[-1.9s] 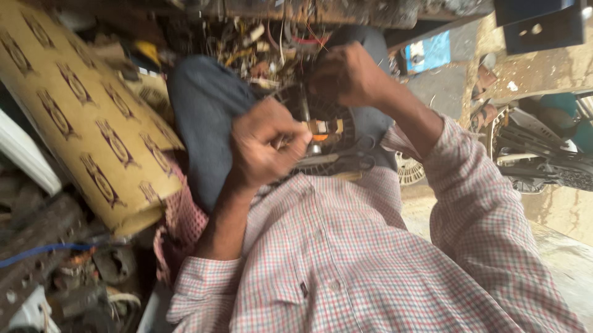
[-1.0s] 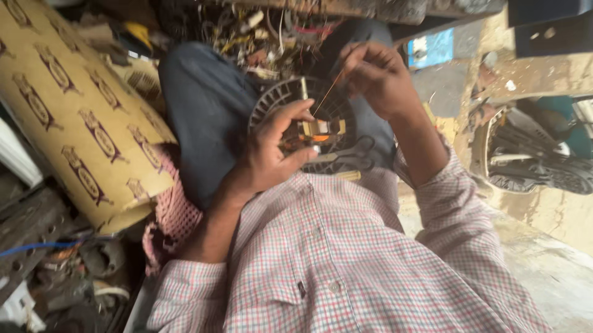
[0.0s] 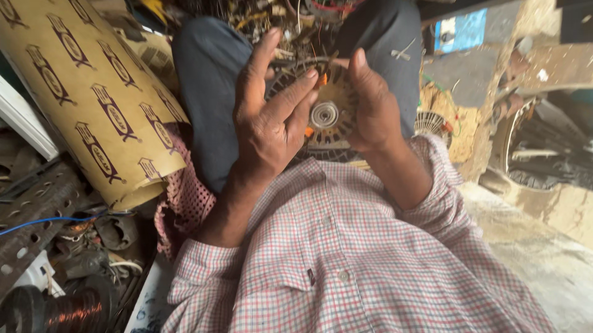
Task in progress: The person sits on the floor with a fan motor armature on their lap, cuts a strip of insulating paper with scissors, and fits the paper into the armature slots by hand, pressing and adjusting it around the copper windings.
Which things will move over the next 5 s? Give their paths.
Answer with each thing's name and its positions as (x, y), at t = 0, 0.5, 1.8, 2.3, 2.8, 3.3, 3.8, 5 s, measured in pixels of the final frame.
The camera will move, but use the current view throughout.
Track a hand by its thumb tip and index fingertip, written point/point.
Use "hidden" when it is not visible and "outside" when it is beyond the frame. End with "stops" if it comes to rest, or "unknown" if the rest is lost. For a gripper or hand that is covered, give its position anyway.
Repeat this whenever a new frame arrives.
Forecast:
slotted fan motor armature with shaft and copper windings: (322, 109) (322, 104) (328, 118) (321, 118) (326, 118) (328, 118) stops
thin copper wire strand: hidden hidden (351, 35) (362, 24) hidden hidden hidden hidden
left hand: (315, 93)/(314, 76) (321, 128)/(299, 66) (338, 96)/(333, 85) (322, 142)/(323, 134) (345, 85)/(343, 79) (354, 98)/(341, 83) (340, 86)/(331, 83) (333, 99)/(321, 96)
right hand: (364, 55)/(318, 65) (362, 92)/(334, 86) (353, 96)/(351, 83) (364, 126)/(351, 117) (372, 168)/(371, 167) (383, 96)/(378, 88) (366, 61)/(368, 56) (352, 59)/(353, 52)

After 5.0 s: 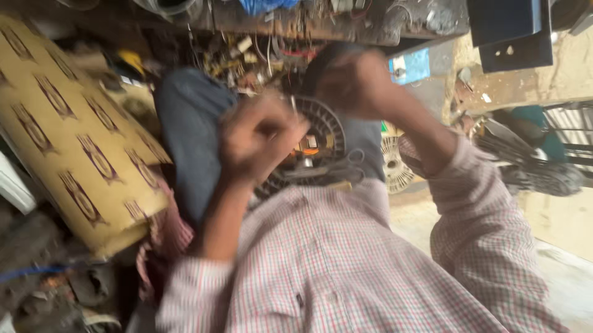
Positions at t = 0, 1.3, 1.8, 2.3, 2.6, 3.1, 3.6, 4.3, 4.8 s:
short whitish wire guide tube: hidden (377, 50) (355, 66) (330, 84) hidden hidden hidden hidden hidden
left hand: (306, 130)/(295, 128) (325, 115)/(312, 110) (300, 148)/(293, 148) (308, 175)/(311, 167) (312, 160)/(315, 131) (316, 112)/(304, 112) (299, 159)/(288, 166) (296, 132)/(291, 130) (295, 169)/(291, 170)
right hand: (319, 95)/(319, 90) (337, 109)/(341, 105) (314, 106)/(311, 100) (315, 142)/(306, 136) (354, 131)/(348, 115) (329, 97)/(330, 92) (310, 112)/(303, 107) (326, 93)/(323, 87) (313, 121)/(299, 112)

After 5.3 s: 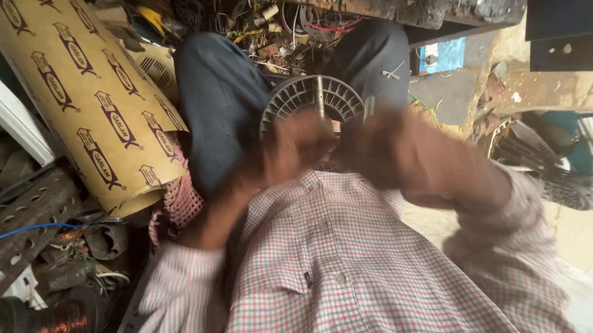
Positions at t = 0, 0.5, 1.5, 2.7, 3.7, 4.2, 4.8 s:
slotted fan motor armature with shaft and copper windings: (326, 128) (323, 130) (326, 130) (303, 123) (320, 129) (329, 129) (328, 129)
left hand: (332, 150)/(332, 140) (343, 99)/(334, 90) (332, 102)/(317, 97) (293, 126)/(296, 117) (359, 100)/(344, 87) (314, 124)/(309, 123) (311, 131)/(307, 124)
right hand: (349, 164)/(342, 153) (357, 173)/(357, 171) (346, 79)/(344, 75) (306, 78)/(313, 73) (371, 72)/(376, 70) (342, 92)/(349, 84) (336, 87)/(333, 80)

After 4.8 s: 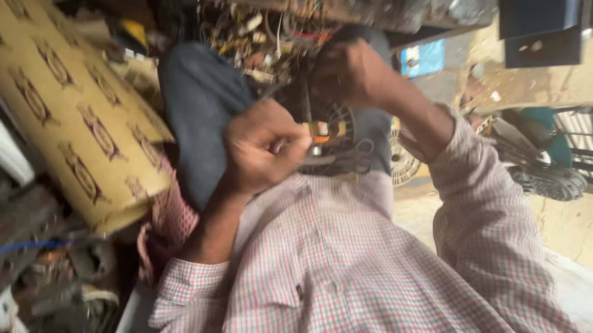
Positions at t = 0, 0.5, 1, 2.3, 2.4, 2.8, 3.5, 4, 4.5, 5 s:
short whitish wire guide tube: hidden (360, 91) hidden hidden hidden (351, 74) (351, 93) (352, 106) (373, 77) (393, 49)
left hand: (300, 135)/(295, 128) (317, 155)/(316, 142) (328, 104)/(321, 97) (303, 142)/(298, 142) (310, 102)/(300, 103) (322, 159)/(321, 148) (305, 159)/(302, 155) (317, 141)/(313, 131) (328, 110)/(327, 104) (339, 97)/(326, 88)
right hand: (322, 91)/(319, 84) (344, 157)/(336, 145) (346, 167)/(342, 161) (324, 96)/(325, 92) (338, 82)/(342, 79) (336, 131)/(338, 131) (319, 105)/(315, 95) (345, 163)/(332, 156) (348, 169)/(361, 165) (344, 100)/(352, 94)

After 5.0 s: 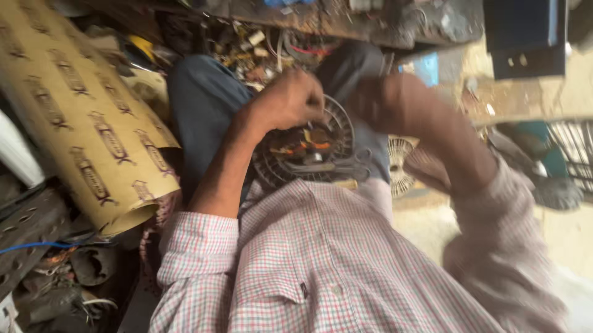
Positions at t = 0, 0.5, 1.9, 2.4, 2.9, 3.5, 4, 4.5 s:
short whitish wire guide tube: (388, 63) hidden hidden hidden hidden hidden (340, 82) hidden
left hand: (337, 107)/(326, 99) (319, 119)/(310, 115) (331, 116)/(323, 106) (328, 108)/(314, 104) (300, 140)/(293, 134) (304, 143)/(297, 144) (316, 167)/(311, 155) (324, 175)/(324, 162)
right hand: (342, 110)/(350, 105) (332, 93)/(330, 89) (359, 156)/(343, 146) (341, 88)/(339, 85) (318, 103)/(318, 99) (321, 102)/(320, 96) (332, 143)/(324, 138) (331, 93)/(337, 90)

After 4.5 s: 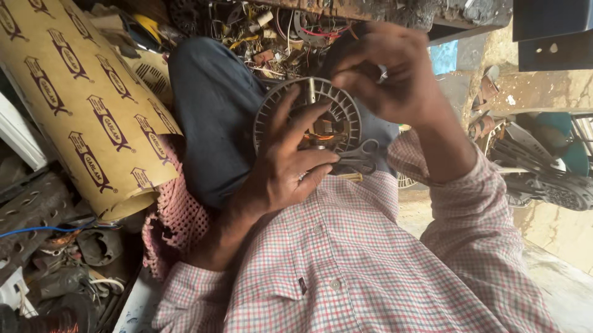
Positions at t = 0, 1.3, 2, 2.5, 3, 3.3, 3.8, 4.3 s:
slotted fan motor armature with shaft and copper windings: (317, 130) (315, 128) (320, 138) (331, 134) (325, 125) (313, 129) (319, 123) (323, 169)
thin copper wire strand: (353, 33) hidden hidden hidden (334, 73) (328, 71) hidden hidden
left hand: (329, 167)/(329, 154) (304, 130)/(289, 97) (319, 131)/(319, 125) (317, 157)/(300, 100) (309, 143)/(305, 97) (298, 140)/(302, 100) (319, 137)/(324, 103) (308, 178)/(307, 146)
right hand: (339, 81)/(345, 77) (349, 101)/(313, 98) (365, 125)/(321, 107) (375, 115)/(330, 106) (342, 144)/(340, 127) (331, 146)/(330, 124) (323, 142)/(326, 115) (332, 183)/(333, 152)

